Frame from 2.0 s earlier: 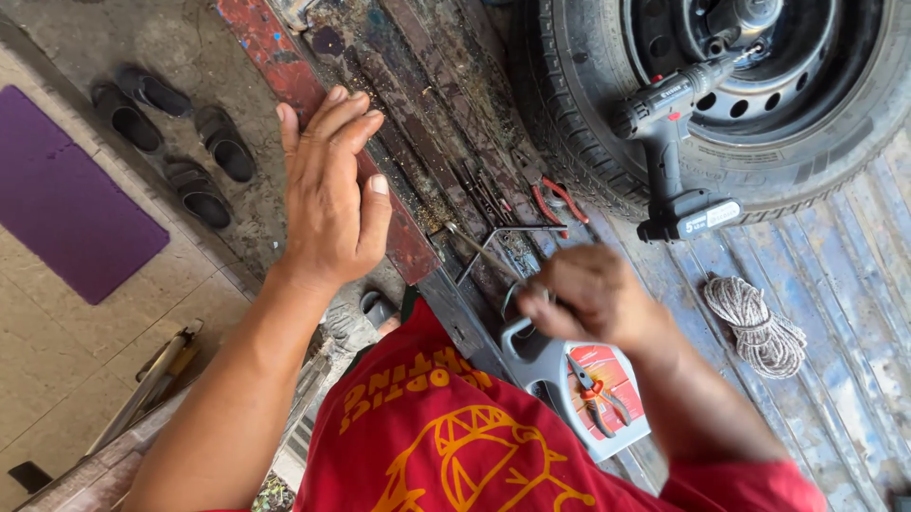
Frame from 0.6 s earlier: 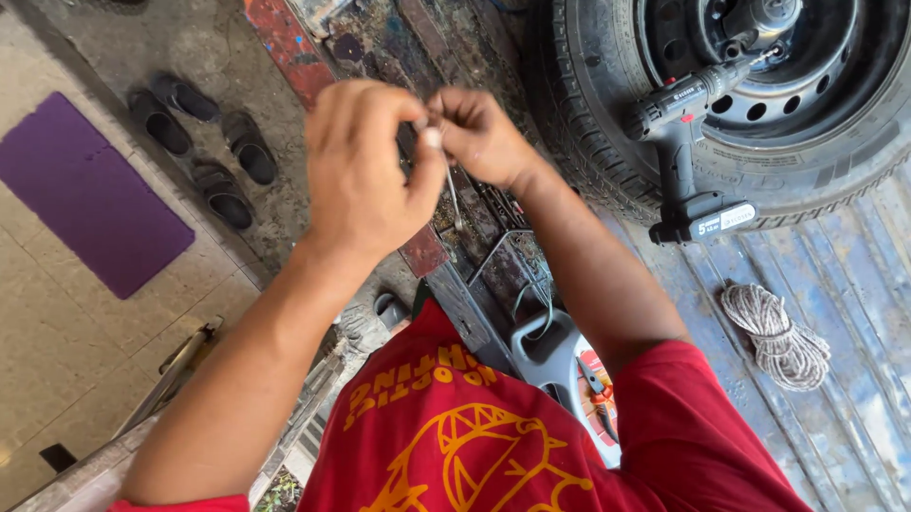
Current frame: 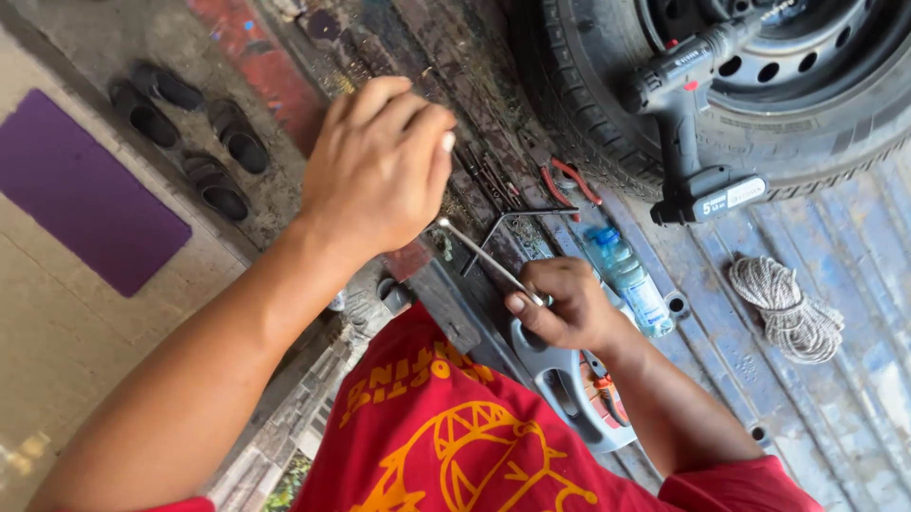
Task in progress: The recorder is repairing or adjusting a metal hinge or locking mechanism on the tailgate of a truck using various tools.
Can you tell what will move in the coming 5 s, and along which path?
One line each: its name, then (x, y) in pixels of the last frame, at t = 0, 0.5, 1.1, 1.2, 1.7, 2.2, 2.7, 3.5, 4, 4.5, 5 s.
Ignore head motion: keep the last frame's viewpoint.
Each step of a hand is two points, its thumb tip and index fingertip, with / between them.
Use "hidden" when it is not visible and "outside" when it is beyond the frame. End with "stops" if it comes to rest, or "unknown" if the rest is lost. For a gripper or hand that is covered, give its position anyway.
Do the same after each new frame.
silver metal wrench: (492, 263) (441, 152) (431, 196) (430, 206) (439, 217) (450, 231) (454, 236) (432, 207) (420, 190) (492, 258) (412, 179)
left hand: (450, 141)/(444, 126) (433, 137)/(436, 91) (421, 163)/(439, 164) (425, 185)/(443, 195) (425, 211)/(433, 216) (427, 212)/(427, 214) (428, 210)/(431, 213) (426, 208)/(418, 219) (380, 175)/(399, 164) (423, 218)/(423, 221) (337, 153)/(332, 121)
right hand: (509, 298)/(541, 301) (415, 153)/(432, 132) (404, 139)/(399, 135) (406, 155)/(399, 146) (408, 188)/(396, 174) (460, 241)/(461, 247) (464, 251)/(459, 262) (411, 189)/(423, 159) (379, 145)/(392, 139) (505, 299)/(528, 298) (357, 97)/(357, 82)

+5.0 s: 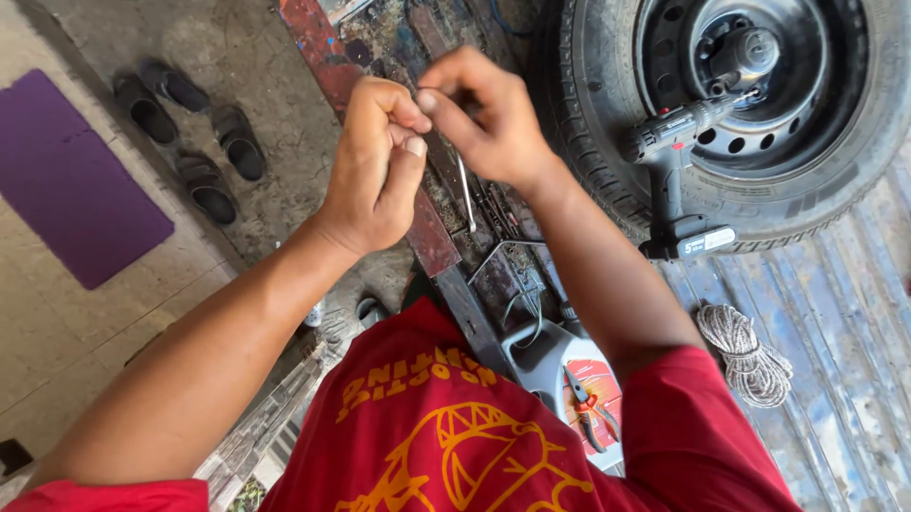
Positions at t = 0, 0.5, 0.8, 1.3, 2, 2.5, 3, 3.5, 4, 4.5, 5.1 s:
silver metal wrench: (464, 182) (501, 268) (507, 251) (445, 153) (438, 181) (485, 249) (442, 169) (472, 240) (511, 210) (447, 214) (479, 173)
left hand: (416, 145)/(417, 118) (464, 225)/(460, 224) (451, 212)/(457, 214) (409, 133)/(410, 66) (397, 129)/(404, 60) (404, 132)/(411, 68) (398, 131)/(385, 60) (394, 128)/(378, 54) (404, 131)/(390, 61) (411, 135)/(402, 67) (420, 151)/(427, 83)
right hand: (430, 105)/(433, 93) (510, 316)/(519, 313) (512, 285)/(535, 260) (447, 127)/(448, 121) (420, 163)/(415, 136) (509, 283)/(514, 265) (394, 99)/(403, 103) (479, 257)/(478, 263) (452, 204)/(489, 179) (450, 180)/(452, 215) (451, 189)/(477, 157)

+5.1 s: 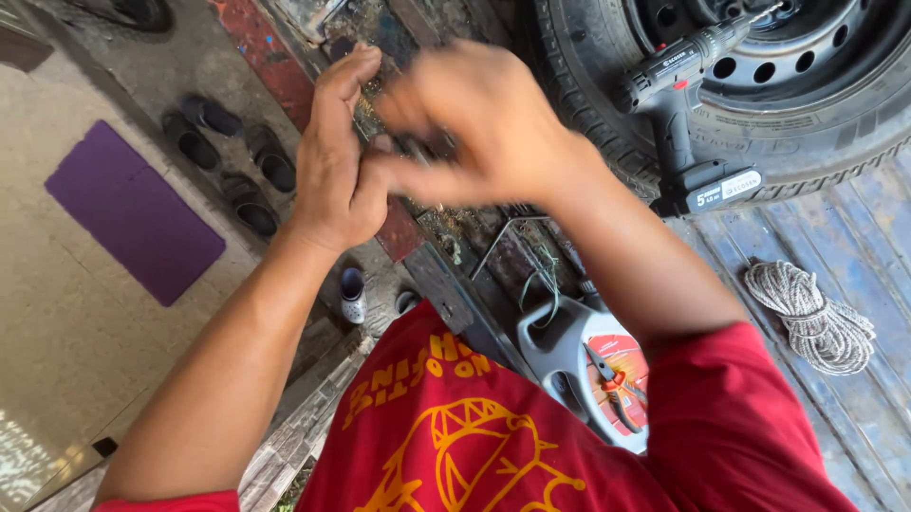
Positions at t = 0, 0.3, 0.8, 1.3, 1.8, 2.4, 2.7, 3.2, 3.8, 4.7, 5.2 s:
silver metal wrench: (423, 154) (418, 159) (472, 249) (408, 160) (476, 243) (419, 160) (470, 231) hidden hidden hidden (464, 262)
left hand: (376, 140)/(366, 69) (365, 136)/(316, 48) (360, 131)/(319, 54) (356, 138)/(289, 51) (357, 133)/(296, 44) (357, 138)/(293, 43) (355, 128)/(293, 44) (354, 129)/(303, 41) (416, 194)/(425, 193) (380, 224)/(400, 168) (395, 221)/(404, 184)
right hand: (395, 175)/(418, 136) (378, 87)/(387, 95) (492, 303)/(505, 293) (355, 107)/(368, 95) (500, 297)/(517, 286) (383, 111)/(389, 117) (486, 250)/(505, 253) (462, 270)/(502, 281) (563, 192)/(568, 204) (434, 302)/(455, 250) (422, 297)/(450, 246)

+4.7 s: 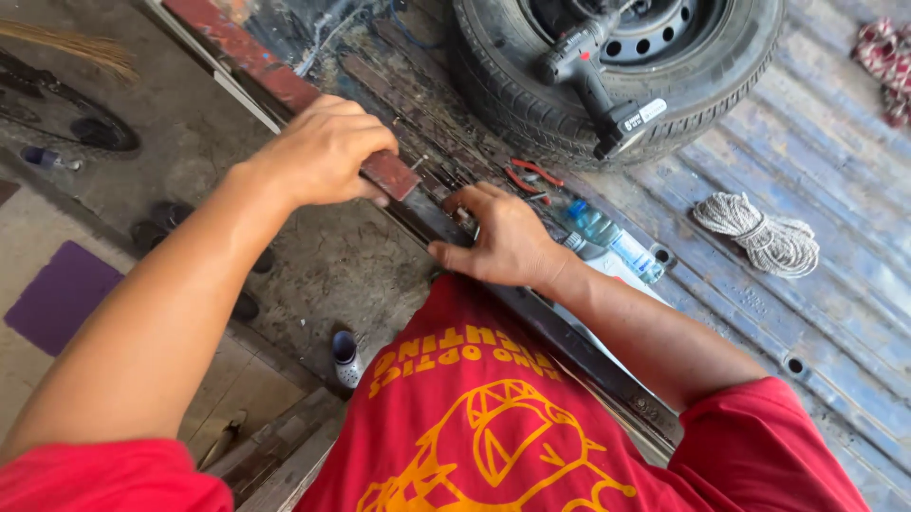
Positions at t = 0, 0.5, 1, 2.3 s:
silver metal wrench: hidden (457, 216) (489, 180) hidden
left hand: (380, 205)/(389, 151) (391, 201)/(395, 163) (401, 208)/(402, 159) (366, 203)/(381, 174)
right hand: (438, 253)/(447, 209) (427, 253)/(443, 208) (462, 93)/(449, 121) (369, 120)/(382, 147)

